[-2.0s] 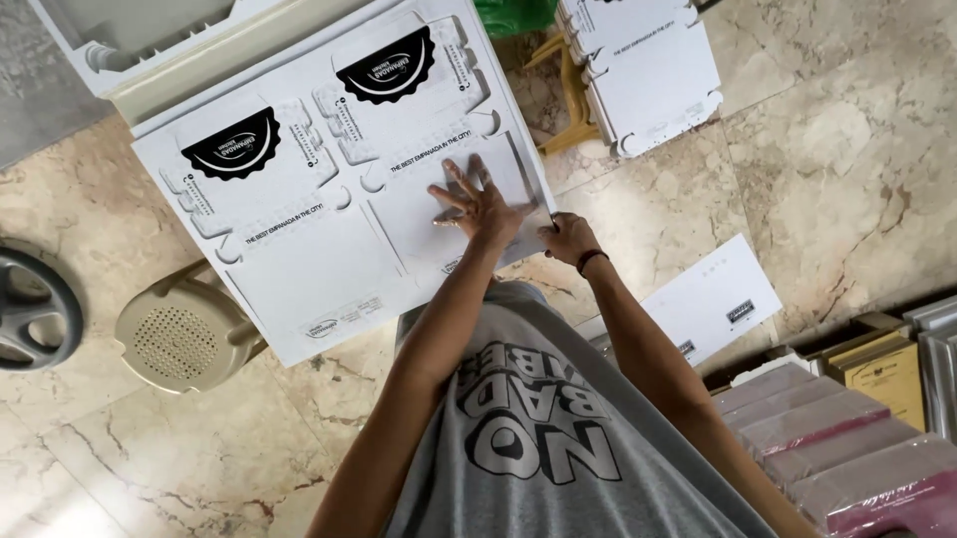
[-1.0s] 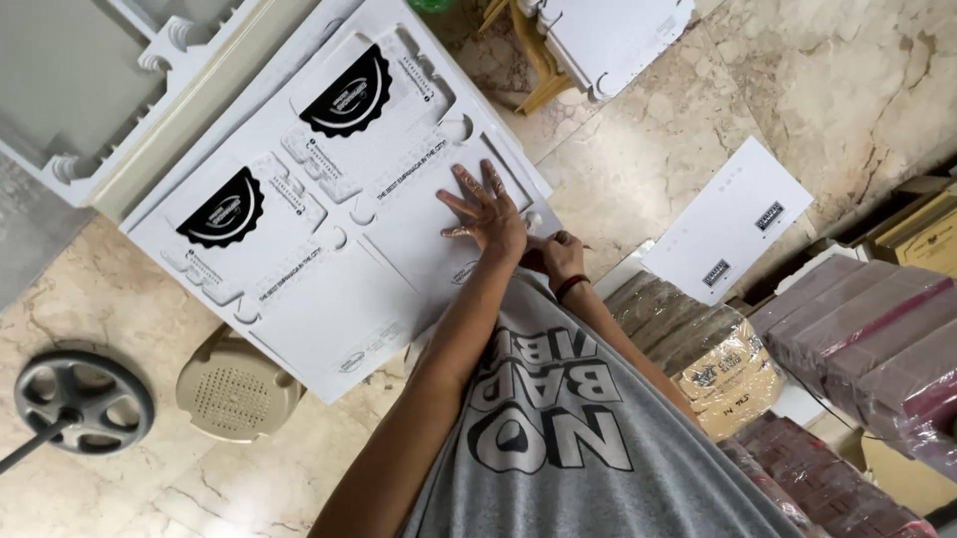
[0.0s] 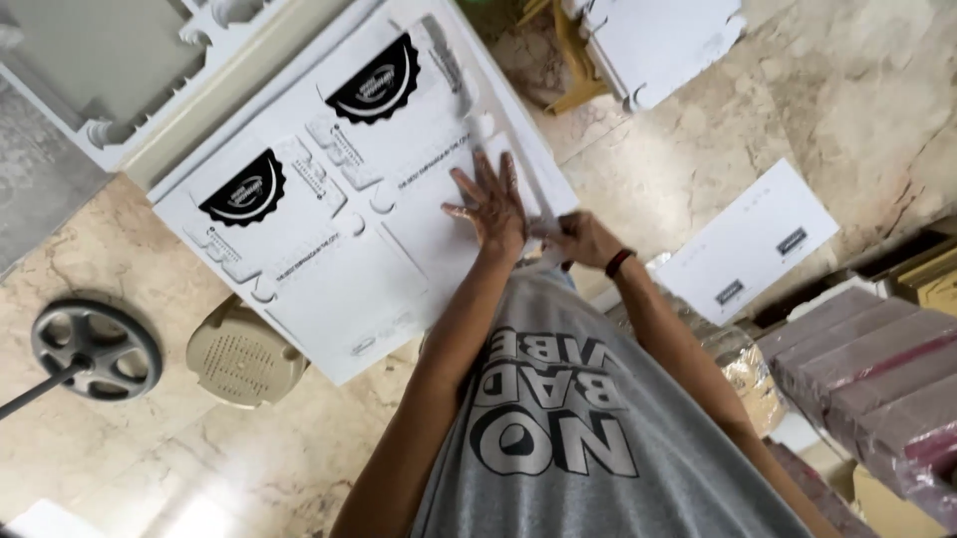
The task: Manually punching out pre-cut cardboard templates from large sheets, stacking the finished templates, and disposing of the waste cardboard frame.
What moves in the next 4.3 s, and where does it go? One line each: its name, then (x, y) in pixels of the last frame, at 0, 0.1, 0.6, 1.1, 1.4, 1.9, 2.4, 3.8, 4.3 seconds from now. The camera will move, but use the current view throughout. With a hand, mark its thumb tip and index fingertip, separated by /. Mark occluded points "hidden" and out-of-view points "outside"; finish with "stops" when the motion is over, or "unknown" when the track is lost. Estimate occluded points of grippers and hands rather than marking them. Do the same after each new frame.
white printed cardboard box template: (429, 157) (429, 157) (429, 157) (429, 157) (429, 157) (429, 157) (429, 157) (429, 157) (444, 176)
left hand: (521, 225)/(504, 163) (515, 225)/(504, 168) (466, 244)/(486, 225) (437, 272)/(479, 224) (438, 268)/(481, 223) (453, 258)/(481, 226) (445, 244)/(480, 225) (472, 253)/(477, 214) (524, 277)/(522, 255)
right hand: (540, 235)/(554, 255) (557, 216)/(564, 233) (475, 278)/(478, 299) (455, 305)/(464, 306) (452, 304)/(466, 305) (421, 307)/(442, 323) (442, 295)/(452, 289) (436, 302)/(433, 307) (571, 235)/(558, 228)

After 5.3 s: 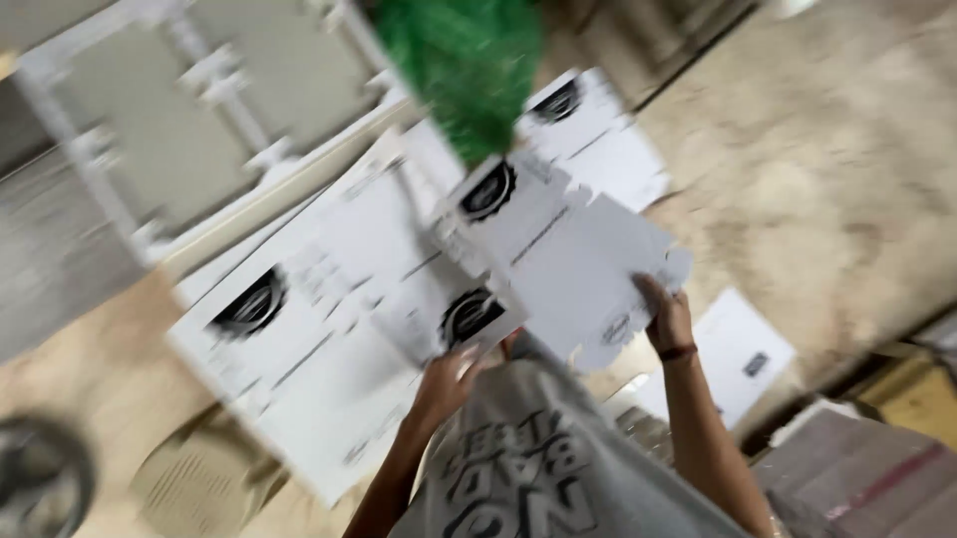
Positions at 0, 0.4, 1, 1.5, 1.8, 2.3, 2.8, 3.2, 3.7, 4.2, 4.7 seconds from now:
white printed cardboard box template: (561, 257) (735, 184) (605, 146) (594, 150) stops
white printed cardboard box template: (299, 381) (299, 381) (299, 381) (299, 381) (299, 381) (299, 381) (297, 370) (316, 341) (312, 333) stops
white die-cut cardboard frame: (366, 314) (366, 308) (366, 308) (366, 308) (366, 308) (366, 308) (349, 320) (369, 296) (369, 285) (364, 288) (383, 290)
left hand: (492, 358)/(484, 338) (587, 257)/(581, 255) (560, 193)/(545, 181) (603, 290)/(587, 286) (570, 349)/(568, 348) (373, 488)/(369, 490) (312, 497)/(298, 494) (323, 468)/(308, 461) (402, 362)/(341, 344) (394, 372)/(357, 333) (410, 387)/(398, 329)
right hand: (643, 268)/(644, 263) (792, 209)/(797, 216) (694, 203)/(689, 215) (652, 190)/(655, 206) (636, 186)/(641, 205) (620, 220)/(628, 226) (443, 379)/(438, 378) (442, 364)/(434, 374) (419, 390)/(425, 374) (413, 380)/(435, 387) (437, 391)/(450, 394)

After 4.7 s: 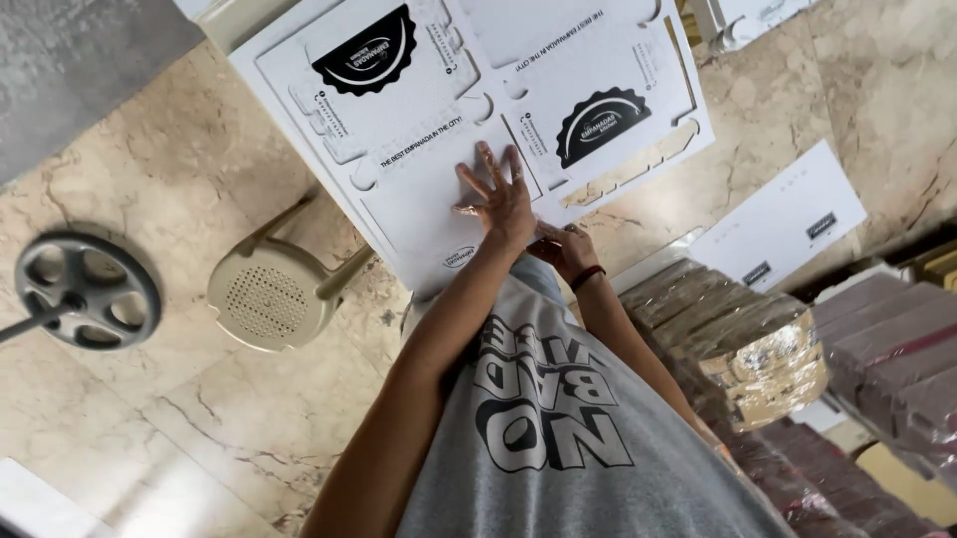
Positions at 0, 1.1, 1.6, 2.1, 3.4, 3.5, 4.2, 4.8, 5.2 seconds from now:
white die-cut cardboard frame: (498, 97) (495, 101) (518, 127) (521, 124) (498, 92) (496, 86) (500, 79) (499, 94) (484, 34)
left hand: (521, 219)/(511, 151) (453, 268)/(448, 198) (429, 254)/(453, 198) (434, 249)/(456, 195) (379, 220)/(334, 191) (378, 219)/(336, 172) (367, 194)/(354, 152) (350, 207)/(338, 174) (303, 212)/(281, 149)
right hand: (542, 227)/(555, 231) (463, 259)/(474, 267) (458, 276)/(461, 283) (438, 283)/(451, 310) outside outside outside outside outside

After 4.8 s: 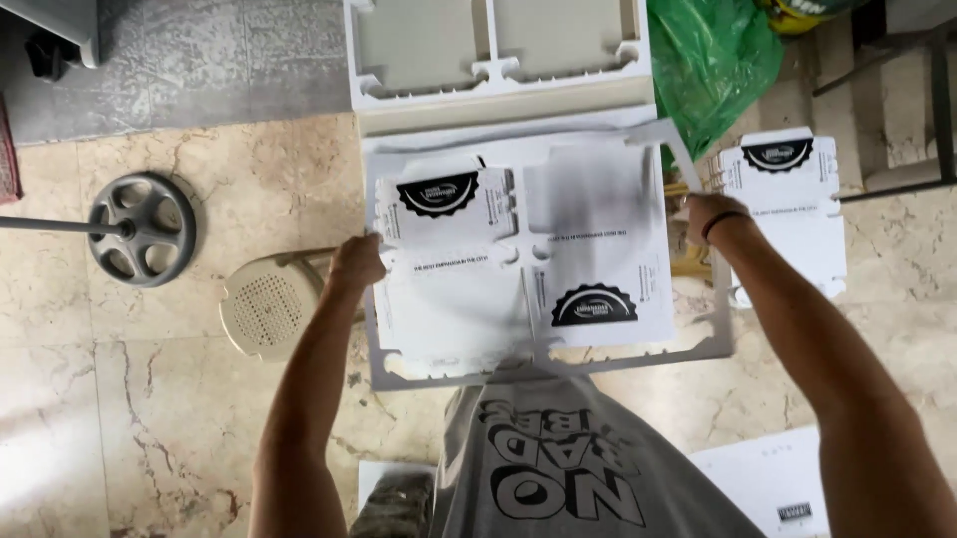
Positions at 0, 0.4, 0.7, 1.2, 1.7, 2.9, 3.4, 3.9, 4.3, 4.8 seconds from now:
white die-cut cardboard frame: (526, 247) (525, 204) (526, 249) outside outside outside outside stops
left hand: (373, 268)/(380, 241) (333, 253)/(346, 205) (356, 258)/(375, 223) (295, 4)/outside outside (359, 7)/outside (434, 190)/(420, 148) (450, 177)/(438, 126) (434, 206)/(423, 181) (366, 233)/(357, 182)
right hand: (693, 226)/(690, 210) (754, 197)/(739, 164) (711, 221)/(696, 201) outside outside outside (578, 303)/(576, 305) (497, 345)/(489, 345) (507, 360)/(512, 359) (553, 321)/(560, 296)

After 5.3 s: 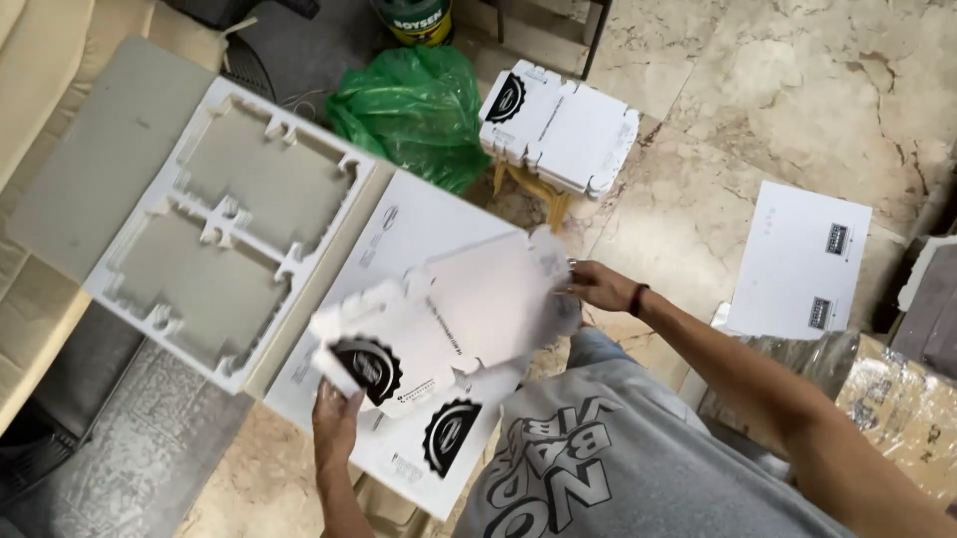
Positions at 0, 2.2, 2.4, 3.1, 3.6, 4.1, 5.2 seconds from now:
white printed cardboard box template: (444, 326) (562, 131) stops
large printed white cardboard sheet: (404, 262) (404, 262) (417, 278) (419, 329) (400, 336) (399, 334) (436, 361)
right hand: (556, 289)/(571, 293) (508, 188)/(514, 176) (516, 191)/(516, 186) (552, 258)/(562, 250) (548, 254)/(558, 249) (531, 268)/(546, 263) (586, 309)/(594, 317)

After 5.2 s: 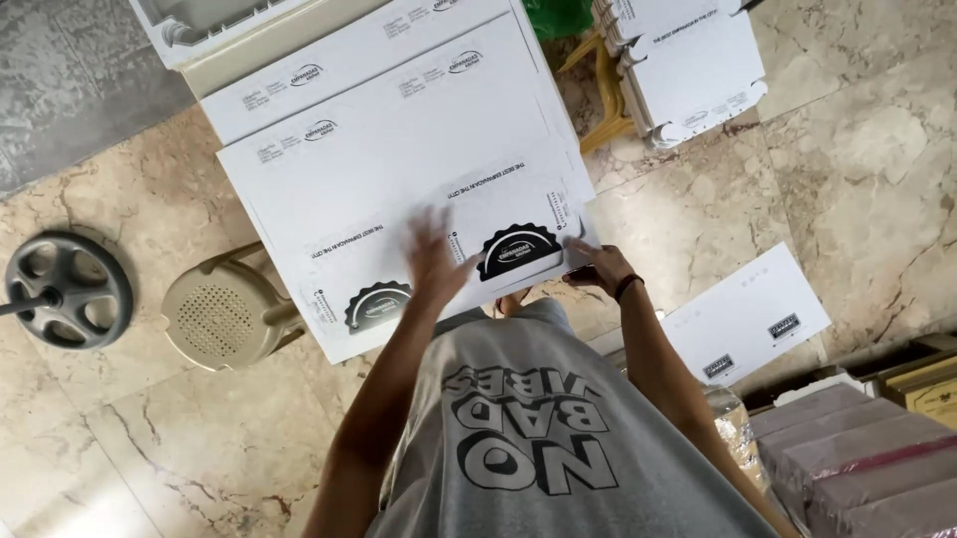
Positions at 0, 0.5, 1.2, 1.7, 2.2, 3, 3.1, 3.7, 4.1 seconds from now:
large printed white cardboard sheet: (407, 187) (403, 173) (387, 195) (385, 171) (403, 184) (414, 191) (414, 194) (422, 187) (432, 190)
left hand: (481, 256)/(452, 224) (536, 211)/(534, 146) (511, 163)/(486, 94) (509, 154)/(489, 86) (506, 159)/(493, 108) (458, 243)/(445, 161) (457, 237)/(446, 160) (399, 305)/(397, 233) (402, 304)/(399, 229)
right hand: (573, 238)/(572, 249) (551, 225)/(553, 244) (556, 147)/(546, 182) (551, 105)/(535, 161) (596, 196)/(608, 201) (468, 275)/(480, 269) (476, 275)/(478, 284) (408, 317)/(415, 323) (410, 320)/(422, 326)

